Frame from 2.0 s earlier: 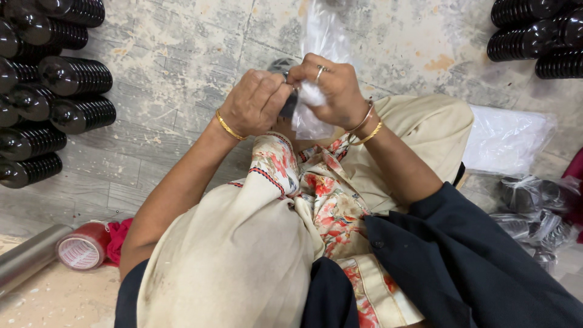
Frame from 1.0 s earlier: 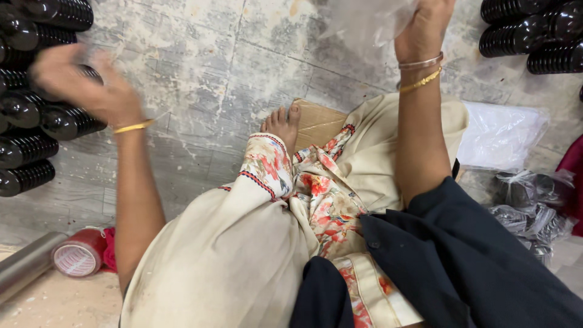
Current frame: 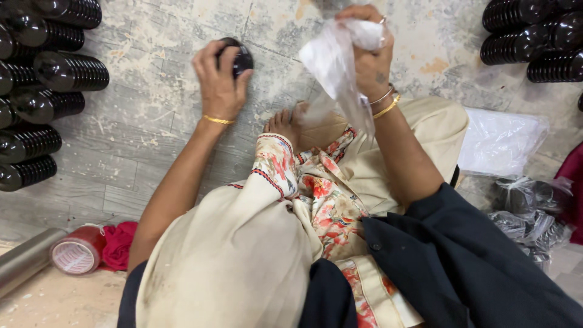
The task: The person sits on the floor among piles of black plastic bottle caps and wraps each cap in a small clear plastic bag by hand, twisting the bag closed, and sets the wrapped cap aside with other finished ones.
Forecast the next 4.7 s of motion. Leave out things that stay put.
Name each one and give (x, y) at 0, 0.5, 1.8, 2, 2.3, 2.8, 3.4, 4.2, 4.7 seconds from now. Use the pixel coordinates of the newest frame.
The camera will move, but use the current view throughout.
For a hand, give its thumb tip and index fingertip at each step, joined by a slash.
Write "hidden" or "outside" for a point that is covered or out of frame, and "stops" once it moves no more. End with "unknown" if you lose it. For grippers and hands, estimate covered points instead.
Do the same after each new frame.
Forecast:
black ribbed cap stack: (233, 58) (239, 56) (239, 56) (239, 56) (239, 56) (239, 56) (265, 89) (286, 118) (282, 85)
bunch of clear plastic bags: (337, 64) (314, 93) (302, 104) (297, 111) (322, 140) (319, 62) (317, 83) (353, 35) (358, 55)
small clear plastic bag: hidden hidden hidden (279, 84) (274, 114) (260, 67) (270, 87) (287, 112) (266, 79)
left hand: (246, 72)/(230, 50) (300, 77)/(291, 68) (275, 76)/(279, 80) (259, 70)/(264, 77) (248, 81)/(247, 81) (226, 41)/(225, 38) (246, 59)/(254, 59) (276, 103)/(281, 79) (243, 82)/(241, 67)
right hand: (340, 37)/(345, 25) (296, 58)/(314, 59) (305, 55)/(302, 67) (304, 56)/(296, 65) (289, 89)/(311, 92) (268, 35)/(282, 32) (274, 51)/(277, 59) (314, 90)/(304, 88) (306, 86)/(289, 73)

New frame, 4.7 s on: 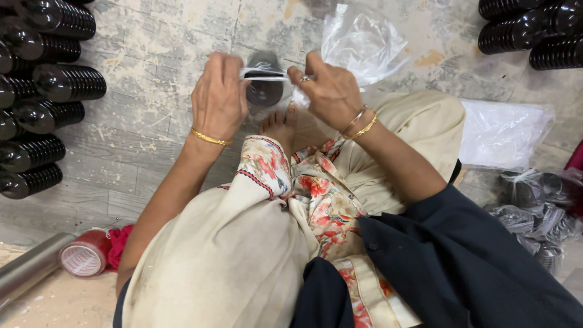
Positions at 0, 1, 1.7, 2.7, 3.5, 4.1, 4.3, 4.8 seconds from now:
black ribbed cap stack: (264, 80) (288, 94) (278, 67) (277, 70) (274, 67) (286, 61) (285, 63) (272, 86)
bunch of clear plastic bags: (358, 47) (336, 123) (314, 121) (321, 119) (319, 118) (315, 97) (320, 86) (310, 112)
small clear plastic bag: (265, 77) (295, 96) (290, 66) (288, 68) (287, 69) (299, 59) (299, 59) (286, 85)
left hand: (242, 82)/(239, 66) (284, 119)/(294, 108) (278, 86)/(288, 69) (277, 91)/(289, 82) (279, 96)/(286, 83) (276, 91)/(283, 77) (279, 94)/(284, 79) (280, 85)/(284, 80)
right hand: (306, 83)/(288, 70) (306, 71)/(303, 73) (298, 86)/(301, 89) (300, 91)/(301, 91) (298, 89)/(294, 64) (321, 62)/(321, 61) (319, 64)/(315, 60) (297, 83)/(299, 81)

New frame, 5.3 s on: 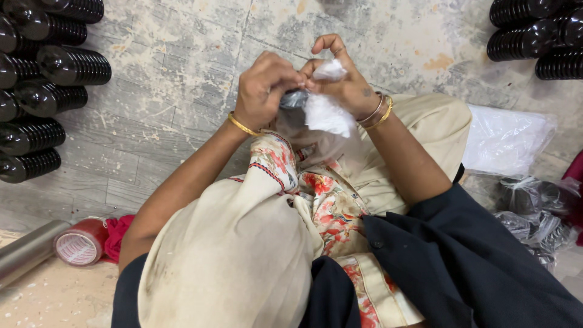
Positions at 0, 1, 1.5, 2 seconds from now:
black ribbed cap stack: (293, 94) (281, 68) (291, 71) hidden
bunch of clear plastic bags: (328, 111) (310, 114) (352, 44) hidden
small clear plastic bag: (293, 95) (281, 66) (292, 71) hidden
left hand: (291, 82)/(296, 78) (289, 85)/(285, 78) (276, 83)/(283, 73) (264, 94)/(262, 87)
right hand: (308, 85)/(316, 51) (298, 81)/(291, 68) (307, 72)/(311, 61) unknown

